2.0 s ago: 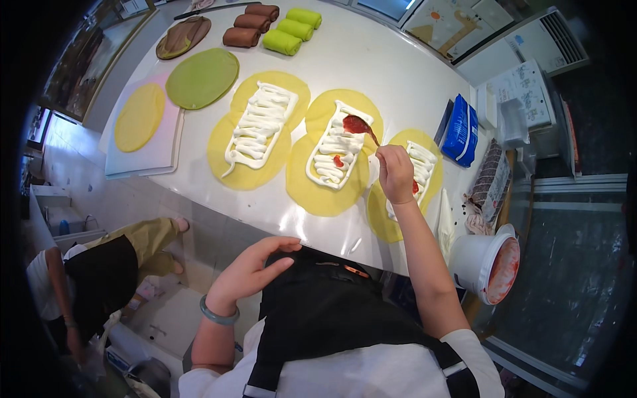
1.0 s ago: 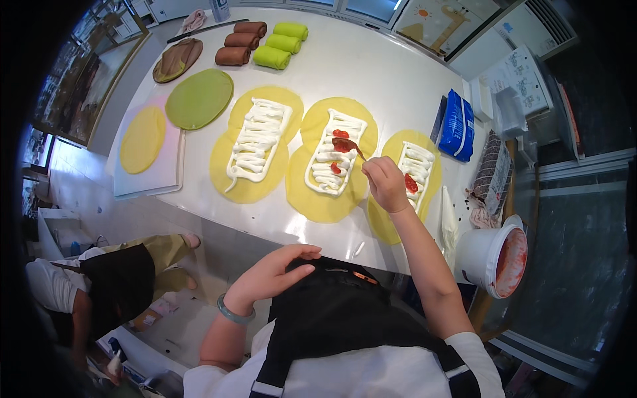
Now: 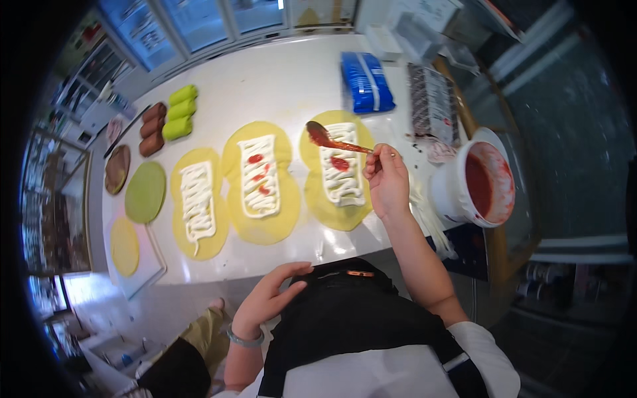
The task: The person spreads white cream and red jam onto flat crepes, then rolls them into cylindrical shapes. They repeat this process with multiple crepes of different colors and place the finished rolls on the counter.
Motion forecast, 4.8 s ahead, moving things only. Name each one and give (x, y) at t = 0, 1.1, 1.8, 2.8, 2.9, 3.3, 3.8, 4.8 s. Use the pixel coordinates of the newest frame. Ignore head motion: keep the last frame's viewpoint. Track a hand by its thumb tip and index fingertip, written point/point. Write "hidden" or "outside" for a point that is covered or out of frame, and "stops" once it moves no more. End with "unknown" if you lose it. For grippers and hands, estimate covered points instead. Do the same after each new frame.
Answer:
long-handled jam spoon: (340, 145) (483, 193) (492, 186) (204, 201) (203, 188) (197, 174) (192, 171) (193, 189)
left hand: (300, 284)/(308, 264) (342, 273)/(347, 253) (347, 274)/(351, 252) (210, 314)/(207, 298) (206, 312)/(203, 295) (203, 313)/(202, 296) (205, 313)/(204, 296) (208, 303)/(208, 287)
right hand: (387, 145)/(378, 151) (494, 206)/(492, 206) (522, 200)/(511, 202) (220, 202)/(223, 204) (218, 193)/(220, 194) (215, 181)/(210, 182) (212, 183)/(205, 184) (210, 195)/(205, 196)

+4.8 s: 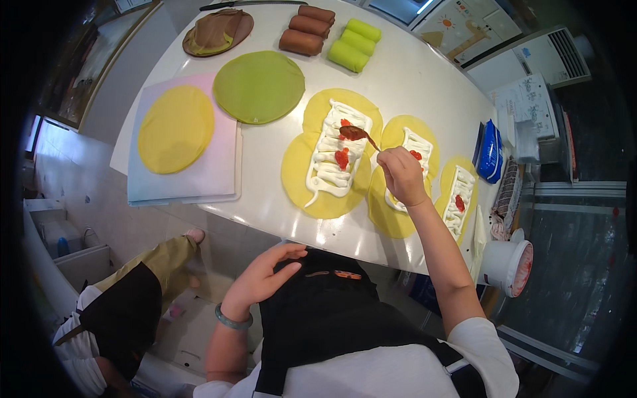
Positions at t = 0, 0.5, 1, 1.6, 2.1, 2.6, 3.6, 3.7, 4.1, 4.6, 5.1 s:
long-handled jam spoon: (366, 137) (486, 206) hidden hidden hidden hidden hidden hidden hidden hidden hidden
small strip of white cream: (420, 258) (420, 258) (420, 258) (420, 258) (409, 261) (455, 237) (453, 220) (454, 221) (463, 231) hidden hidden
left hand: (297, 266)/(304, 247) (323, 258)/(334, 239) (370, 266)/(374, 250) (391, 291)/(392, 280) (387, 294)/(388, 284) (382, 290)/(384, 279) (383, 290)/(384, 280) (383, 289)/(384, 279) (350, 268)/(350, 253) (288, 175)/(278, 160) (312, 188)/(307, 182)
right hand: (381, 158)/(382, 157) (504, 238)/(498, 227) (523, 286)/(529, 278) (408, 278)/(427, 246) (409, 271)/(408, 261) (448, 254)/(457, 246) (449, 237)/(451, 231) (451, 239)/(453, 233) (459, 244)/(462, 232) (306, 146)/(293, 136) (327, 155)/(325, 150)

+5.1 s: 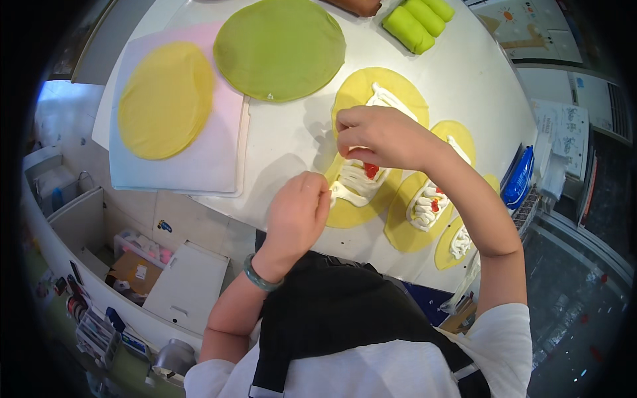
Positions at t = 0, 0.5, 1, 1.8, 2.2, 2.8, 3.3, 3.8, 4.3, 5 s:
yellow crepe with cream and jam: (370, 157) (376, 151) (378, 148) (372, 152) (370, 155) (375, 153) (370, 149) (377, 144) (372, 143) (370, 147)
left hand: (328, 194)/(323, 187) (379, 217)/(366, 158) (375, 157)/(358, 93) (401, 178)/(403, 181) (394, 178)/(388, 175) (413, 133)/(422, 137) (413, 123)/(415, 122) (376, 110)/(387, 74) (376, 147)/(386, 95) (342, 194)/(352, 141)
right hand: (355, 157)/(353, 153) (364, 118)/(360, 106) (384, 109)/(383, 103) (367, 219)/(373, 225) (362, 211)/(369, 213) (390, 179)/(399, 181) (389, 162)/(397, 161) (381, 144)/(419, 126) (356, 146)/(408, 114) (330, 212)/(381, 161)

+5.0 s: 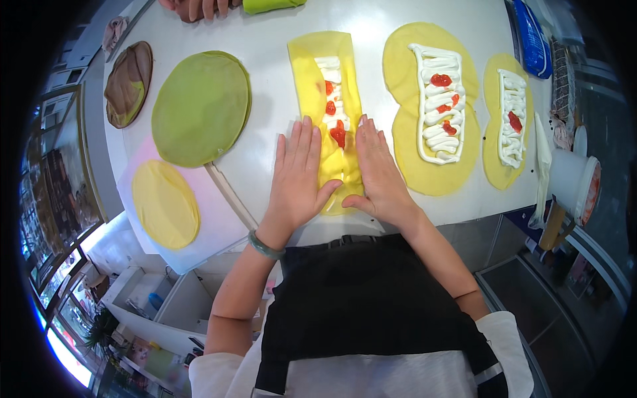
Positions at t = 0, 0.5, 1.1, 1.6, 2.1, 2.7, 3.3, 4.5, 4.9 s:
yellow crepe with cream and jam: (333, 119) (333, 126) (331, 114) (329, 108) (328, 103) (328, 96) (326, 86) (331, 75) (332, 81)
left hand: (341, 177)/(313, 126) (310, 198)/(302, 161) (313, 167)/(310, 159) (320, 174)/(314, 148) (318, 168)/(318, 150) (318, 148)/(314, 129) (308, 104)/(302, 85) (317, 84)/(311, 62) (321, 109)/(299, 78)
right hand: (330, 206)/(353, 125) (361, 213)/(361, 169) (363, 161)/(368, 155) (361, 172)/(360, 164) (359, 161)/(355, 143) (356, 143)/(349, 127) (351, 116)/(345, 90) (353, 84)/(351, 58) (333, 152)/(326, 135)

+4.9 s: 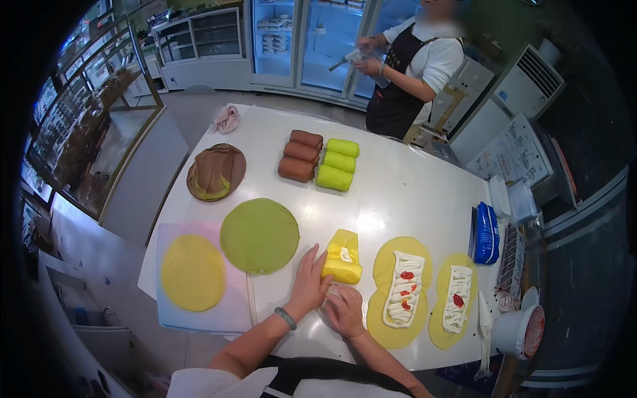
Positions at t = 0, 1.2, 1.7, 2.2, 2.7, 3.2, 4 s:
yellow crepe with cream and jam: (342, 262) (341, 260) (341, 259) (342, 258) (343, 260) (343, 262) (341, 246)
left hand: (330, 276)/(325, 252) (330, 268)/(324, 248) (329, 267)/(323, 246) (330, 266)/(324, 248) (330, 270)/(323, 249) (325, 287)/(331, 266) (334, 235)/(336, 230)
right hand: (327, 305)/(329, 292) (326, 296)/(327, 282) (326, 294)/(328, 281) (326, 296)/(329, 281) (327, 296)/(331, 282) (359, 286)/(365, 270) (345, 264)/(346, 242)

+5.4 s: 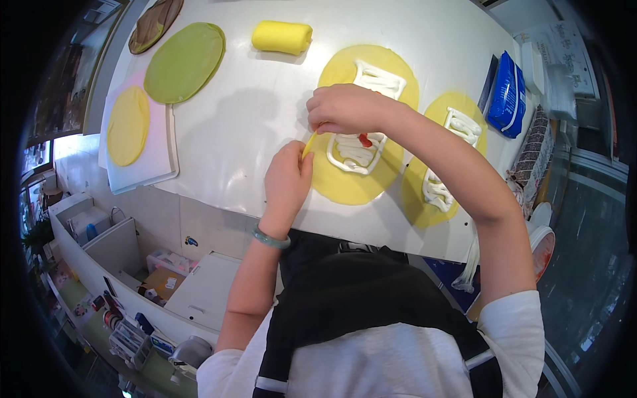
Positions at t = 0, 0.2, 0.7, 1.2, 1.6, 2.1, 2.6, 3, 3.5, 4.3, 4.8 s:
yellow crepe with cream and jam: (363, 124) (368, 122) (367, 125) (374, 115) (382, 119) (371, 128) (378, 120) (371, 124) (376, 108) (368, 119) (369, 120)
left hand: (314, 160)/(306, 152) (340, 169)/(334, 163) (321, 116)/(314, 100) (384, 126)/(370, 71) (400, 105)/(405, 66) (401, 151)/(399, 147) (393, 109)/(405, 112) (413, 101)/(416, 101) (374, 74)/(389, 54) (349, 162)/(352, 116) (327, 169)/(331, 163)
right hand: (323, 131)/(325, 129) (352, 141)/(353, 137) (332, 77)/(330, 76) (394, 103)/(387, 94) (396, 187)/(404, 180) (383, 187)/(390, 190) (376, 168)/(386, 164) (405, 126)/(411, 128) (392, 105)/(406, 99) (341, 165)/(386, 126) (364, 186)/(370, 182)

